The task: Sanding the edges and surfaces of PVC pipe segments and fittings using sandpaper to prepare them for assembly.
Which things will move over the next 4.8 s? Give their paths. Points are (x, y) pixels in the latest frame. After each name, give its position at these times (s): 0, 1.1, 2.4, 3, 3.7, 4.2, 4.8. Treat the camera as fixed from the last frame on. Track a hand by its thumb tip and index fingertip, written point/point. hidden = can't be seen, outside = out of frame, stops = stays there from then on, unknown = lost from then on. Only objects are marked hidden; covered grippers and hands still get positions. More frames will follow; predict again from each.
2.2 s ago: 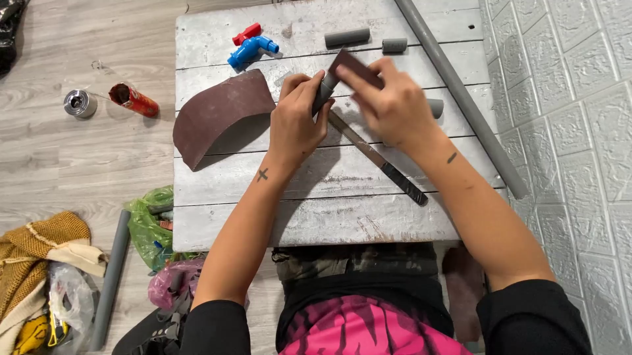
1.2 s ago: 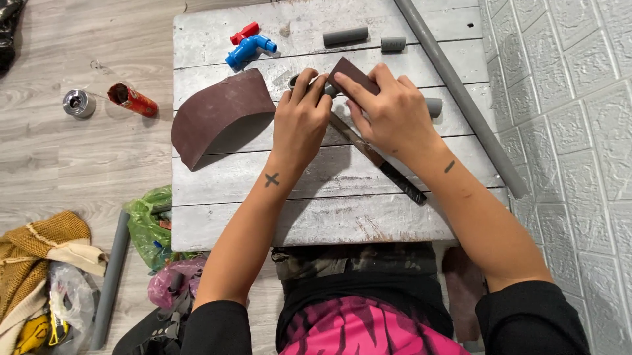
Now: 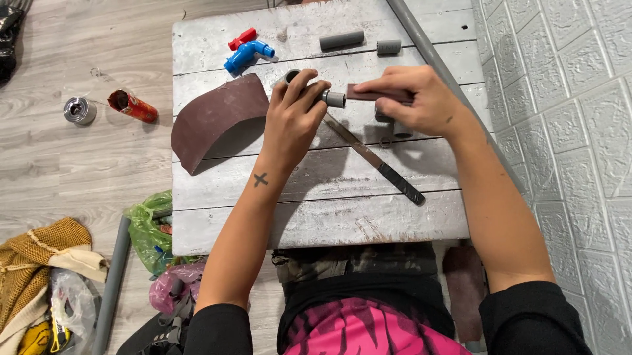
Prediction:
gray PVC pipe with fitting attached: (316, 95) (328, 106) (321, 105) (316, 107) (310, 103) (319, 122) (317, 119)
small folded brown sandpaper: (375, 94) (352, 71) (368, 55) (341, 85) (350, 73) (339, 96) (357, 91)
left hand: (325, 100)/(322, 108) (338, 117)/(330, 117) (339, 116)/(303, 129) (331, 112)/(326, 89) (323, 102)/(320, 84) (338, 120)/(332, 102) (328, 121)/(326, 99)
right hand: (379, 107)/(358, 90) (368, 95)/(345, 66) (374, 81)/(359, 58) (356, 106)/(334, 78) (369, 98)/(343, 62) (363, 105)/(329, 89) (364, 95)/(355, 99)

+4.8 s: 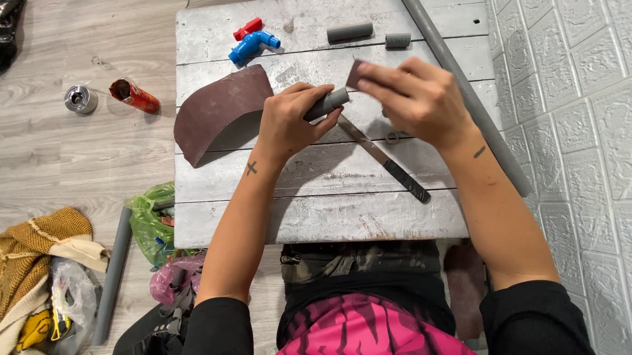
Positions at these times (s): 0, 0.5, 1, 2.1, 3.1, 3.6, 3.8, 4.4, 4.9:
gray PVC pipe with fitting attached: (322, 106) (352, 149) (355, 167) (326, 84) (319, 79) (322, 81) (322, 82) (320, 100) (321, 98)
small folded brown sandpaper: (365, 78) (394, 44) (393, 27) (358, 76) (365, 65) (369, 52) (358, 47) (349, 57) (366, 51)
left hand: (334, 108)/(332, 85) (366, 156)/(372, 131) (370, 163)/(371, 143) (338, 81)/(336, 63) (340, 83)/(339, 59) (337, 77)/(334, 66) (333, 70)/(343, 61) (328, 83)/(336, 93) (323, 88)/(346, 89)
right hand: (371, 82)/(362, 86) (400, 70)/(373, 59) (398, 49)/(385, 4) (361, 103)/(345, 49) (372, 90)/(358, 34) (379, 80)/(363, 33) (370, 85)/(345, 60) (355, 78)/(340, 72) (382, 81)/(365, 33)

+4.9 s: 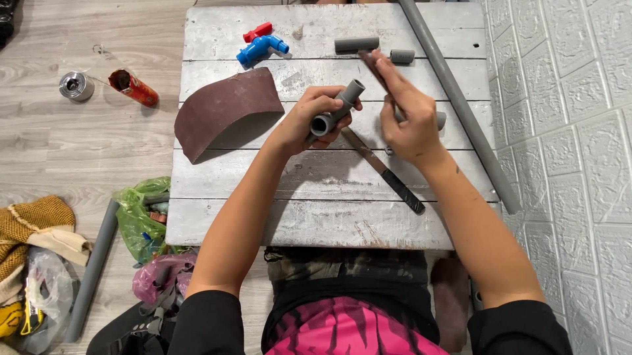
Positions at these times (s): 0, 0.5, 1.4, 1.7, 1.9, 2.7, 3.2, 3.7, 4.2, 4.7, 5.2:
gray PVC pipe with fitting attached: (333, 112) (334, 116) (336, 121) (336, 117) (335, 116) (322, 93) (326, 95) (338, 103) (339, 106) (336, 104) (334, 103)
small folded brown sandpaper: (377, 74) (359, 80) (361, 85) (371, 101) (373, 98) (355, 126) (355, 126) (366, 120) (372, 98) (361, 100) (355, 91)
left hand: (337, 103)/(357, 107) (340, 101)/(356, 112) (341, 104)/(361, 117) (341, 102)/(356, 107) (340, 98)/(354, 104) (327, 93)/(332, 87) (332, 102)/(331, 87) (344, 111)/(344, 88) (350, 108)/(349, 96) (347, 105)/(349, 97) (346, 103)/(346, 94)
right hand: (389, 102)/(379, 58) (384, 109)/(359, 80) (374, 115)/(362, 76) (379, 111)/(356, 79) (381, 112)/(355, 76) (401, 86)/(394, 105) (360, 120)/(372, 110) (364, 124)/(366, 116) (369, 109)/(383, 103) (362, 120)/(357, 75) (363, 118)/(358, 75)

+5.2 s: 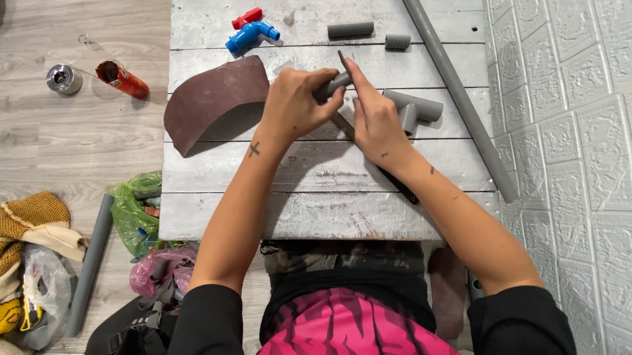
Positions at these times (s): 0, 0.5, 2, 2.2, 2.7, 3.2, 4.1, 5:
gray PVC pipe with fitting attached: (327, 89) (326, 85) (331, 93) (328, 82) (325, 79) (332, 93) (314, 129) (321, 92)
small folded brown sandpaper: (349, 75) (349, 74) (367, 94) (374, 93) (372, 97) (374, 99) (361, 132) (358, 85)
left hand: (339, 89)/(340, 78) (338, 86)/(338, 73) (340, 95)/(347, 74) (342, 92)/(347, 67) (344, 93)/(351, 69) (349, 100)/(348, 80) (330, 123)/(346, 130) (337, 96)/(343, 79)
right hand: (358, 104)/(351, 58) (358, 110)/(350, 61) (369, 99)/(356, 84) (374, 103)/(366, 77) (363, 100)/(361, 78) (367, 106)/(356, 92) (362, 114)/(359, 126) (358, 100)/(349, 67)

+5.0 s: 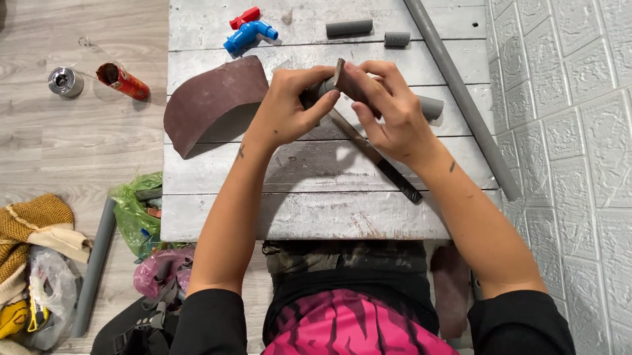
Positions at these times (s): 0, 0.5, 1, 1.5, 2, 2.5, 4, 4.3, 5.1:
gray PVC pipe with fitting attached: (318, 92) (321, 87) (314, 84) (320, 93) (326, 97) (325, 95) (329, 100) (316, 85) (317, 92)
small folded brown sandpaper: (355, 86) (372, 63) (371, 75) (365, 75) (382, 60) (359, 81) (360, 84) (350, 77) (346, 79)
left hand: (334, 96)/(341, 78) (336, 93)/(342, 73) (329, 80)/(325, 69) (337, 93)/(332, 74) (339, 106)/(340, 82) (341, 102)/(335, 81) (344, 105)/(337, 90) (332, 88)/(324, 72) (339, 94)/(332, 82)
right hand: (356, 100)/(346, 67) (369, 80)/(364, 48) (369, 92)/(363, 70) (366, 91)/(356, 72) (381, 78)/(373, 51) (362, 102)/(356, 64) (359, 99)/(352, 65) (349, 104)/(347, 64) (358, 105)/(346, 68)

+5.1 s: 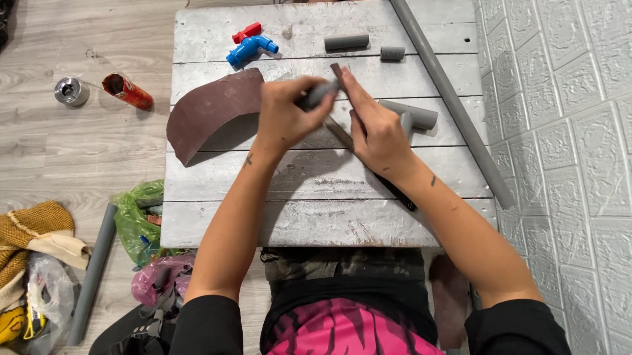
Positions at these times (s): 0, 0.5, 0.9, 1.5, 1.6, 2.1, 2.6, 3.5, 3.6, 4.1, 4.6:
gray PVC pipe with fitting attached: (316, 96) (315, 96) (317, 100) (312, 100) (314, 102) (315, 107) (323, 102) (328, 103) (325, 101) (322, 105) (322, 108)
small folded brown sandpaper: (343, 83) (378, 75) (342, 76) (340, 83) (340, 82) (348, 94) (350, 72) (376, 57) (372, 77) (362, 103) (362, 104)
left hand: (336, 97)/(330, 86) (329, 97)/(329, 84) (335, 95)/(335, 85) (329, 98)/(327, 81) (334, 101)/(332, 89) (336, 110)/(335, 98) (337, 104)/(331, 88) (343, 105)/(336, 84) (339, 102)/(332, 83) (337, 110)/(336, 90) (340, 112)/(339, 96)
right hand: (355, 107)/(342, 72) (381, 94)/(382, 45) (359, 113)/(346, 69) (362, 99)/(339, 87) (362, 94)/(340, 83) (359, 104)/(340, 101) (373, 103)/(353, 66) (390, 84)/(370, 46) (375, 104)/(358, 63) (357, 104)/(354, 101) (344, 122)/(342, 85)

